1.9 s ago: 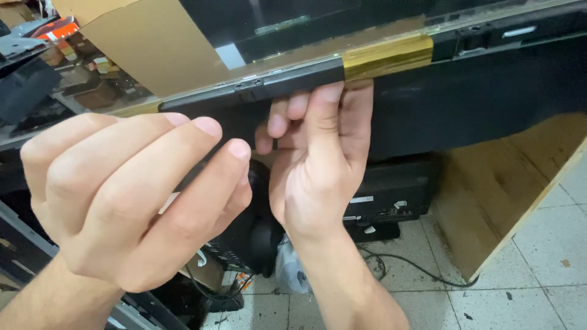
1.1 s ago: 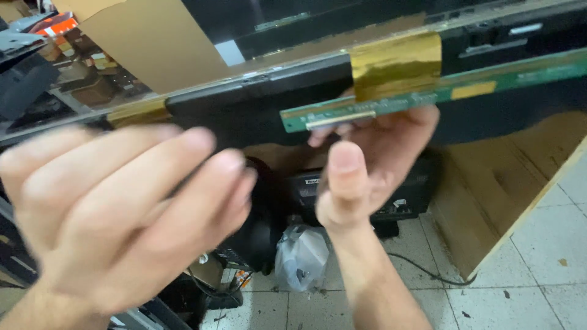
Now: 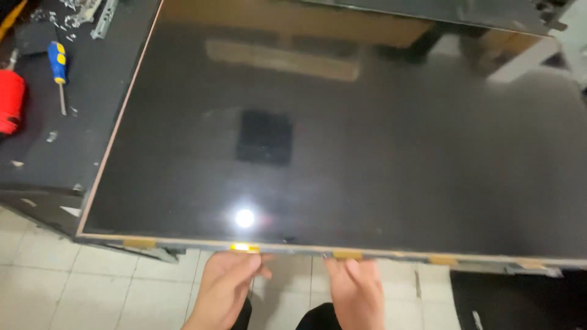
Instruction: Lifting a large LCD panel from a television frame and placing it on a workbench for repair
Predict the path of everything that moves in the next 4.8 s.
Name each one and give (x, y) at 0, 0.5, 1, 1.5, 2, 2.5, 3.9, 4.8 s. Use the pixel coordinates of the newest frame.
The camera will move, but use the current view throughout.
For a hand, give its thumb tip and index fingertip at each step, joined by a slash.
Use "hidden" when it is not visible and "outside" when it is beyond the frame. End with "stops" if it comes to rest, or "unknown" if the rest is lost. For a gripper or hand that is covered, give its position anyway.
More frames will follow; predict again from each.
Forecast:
large black LCD panel: (339, 133) (339, 133) (351, 154) (321, 175) (368, 141) (361, 153) (325, 169) (325, 157)
left hand: (258, 259)/(266, 268) (267, 258)/(264, 249) (267, 249)/(263, 246) (257, 267)/(262, 261) (246, 274)/(246, 280) (275, 259)/(289, 249) (296, 238)/(295, 252) (284, 246)/(296, 253)
right hand: (350, 262)/(353, 231) (330, 263)/(337, 237) (331, 251)/(339, 234) (341, 271)/(347, 255) (478, 285)/(454, 273) (525, 285)/(503, 279) outside/(546, 254) outside/(578, 265)

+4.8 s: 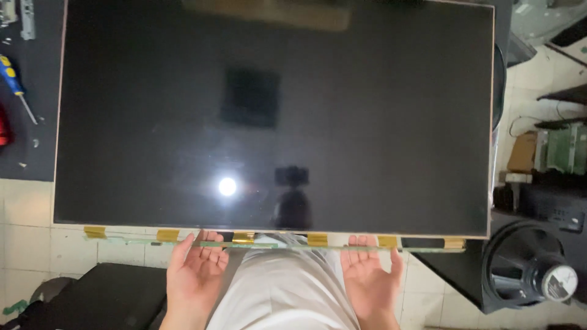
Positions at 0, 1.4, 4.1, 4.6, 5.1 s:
large black LCD panel: (275, 115) (276, 40) outside outside outside
left hand: (192, 236)/(204, 235) (249, 8)/(268, 73) unknown
right hand: (394, 247)/(373, 237) (501, 139)/outside outside outside outside

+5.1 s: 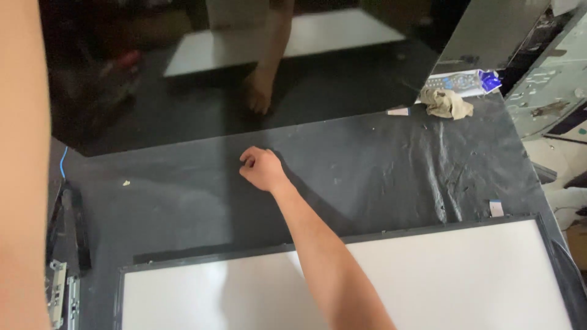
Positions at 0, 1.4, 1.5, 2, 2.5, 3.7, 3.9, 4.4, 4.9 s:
large black LCD panel: (248, 64) (296, 81) (267, 60) (267, 60) (267, 60) hidden hidden hidden hidden
left hand: (112, 44)/(114, 38) (201, 86)/(200, 58) (157, 252)/(144, 218) outside outside outside outside outside outside
right hand: (244, 172)/(242, 161) (238, 170)/(237, 164) (233, 168)/(238, 160) outside outside outside outside outside outside

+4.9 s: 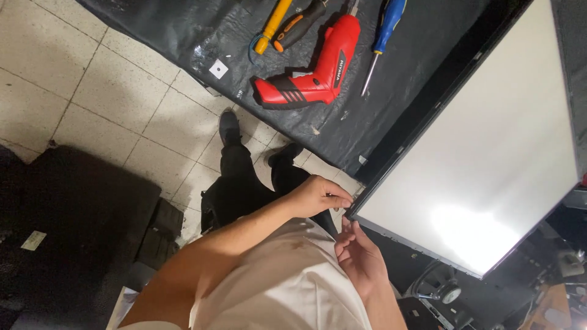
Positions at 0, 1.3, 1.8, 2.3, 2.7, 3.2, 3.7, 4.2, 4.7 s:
black and orange screwdriver: (303, 23) (303, 23) (303, 23) (303, 23) (309, 4) (307, 187) (312, 192) (316, 191) (325, 190)
thin silver precision screwdriver: (349, 204) (348, 205) (313, 156) (261, 83) outside stops
left hand: (348, 203)/(352, 201) (347, 206)/(351, 203) (327, 176)/(330, 175) outside (311, 8)/(297, 6) (310, 195)/(324, 182) (324, 196)/(334, 196) (327, 195)/(336, 196) (337, 199)/(345, 201)
right hand: (355, 223)/(344, 218) (356, 227)/(346, 224) (354, 221)/(347, 222) (342, 216)/(334, 212) (343, 218)/(332, 213) (348, 218)/(335, 218) (347, 221)/(343, 223) (348, 222)/(342, 223) (353, 227)/(351, 233)

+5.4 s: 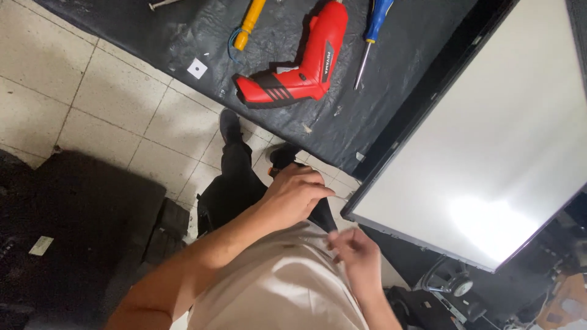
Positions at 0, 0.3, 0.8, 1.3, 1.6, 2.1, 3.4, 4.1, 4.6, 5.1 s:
television frame with white backlight sheet: (491, 156) (503, 156) (500, 147) (500, 145) (503, 144) (502, 145) (509, 148) (513, 149) (513, 145) (520, 144)
black and orange screwdriver: (298, 182) (297, 168) (355, 162) (388, 127) (414, 116) (421, 113) (457, 62) outside outside outside
left hand: (319, 191)/(332, 197) (319, 189)/(330, 193) (351, 167)/(367, 151) (386, 128)/(397, 118) (413, 115)/(423, 110) (421, 114)/(432, 105) (450, 64)/(462, 57) outside outside outside
right hand: (329, 233)/(332, 246) (345, 214)/(334, 201) (349, 212)/(346, 210) (344, 211)/(347, 213) (347, 217)/(349, 217) (348, 225)/(353, 221) (355, 236)/(363, 214) (353, 240)/(357, 212) (356, 211)/(361, 213) (354, 203)/(367, 216)

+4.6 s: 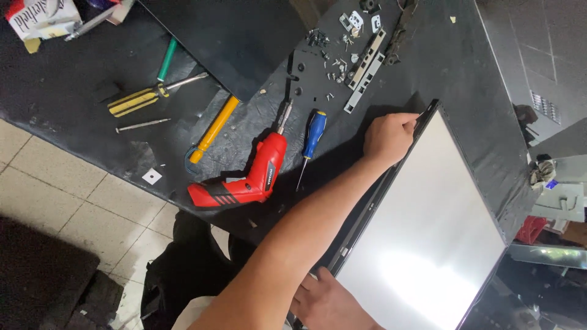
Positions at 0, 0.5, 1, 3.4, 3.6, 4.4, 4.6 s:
television frame with white backlight sheet: (427, 238) (431, 240) (433, 242) hidden hidden (450, 246) (448, 254)
black and orange screwdriver: (415, 117) (418, 119) (417, 117) (431, 126) (429, 126) (397, 134) (372, 177)
left hand: (408, 123)/(419, 116) (416, 123)/(425, 112) (417, 123)/(422, 117) (441, 129)/(447, 122) (443, 126)/(450, 122) (416, 125)/(413, 139) (382, 175)/(373, 188)

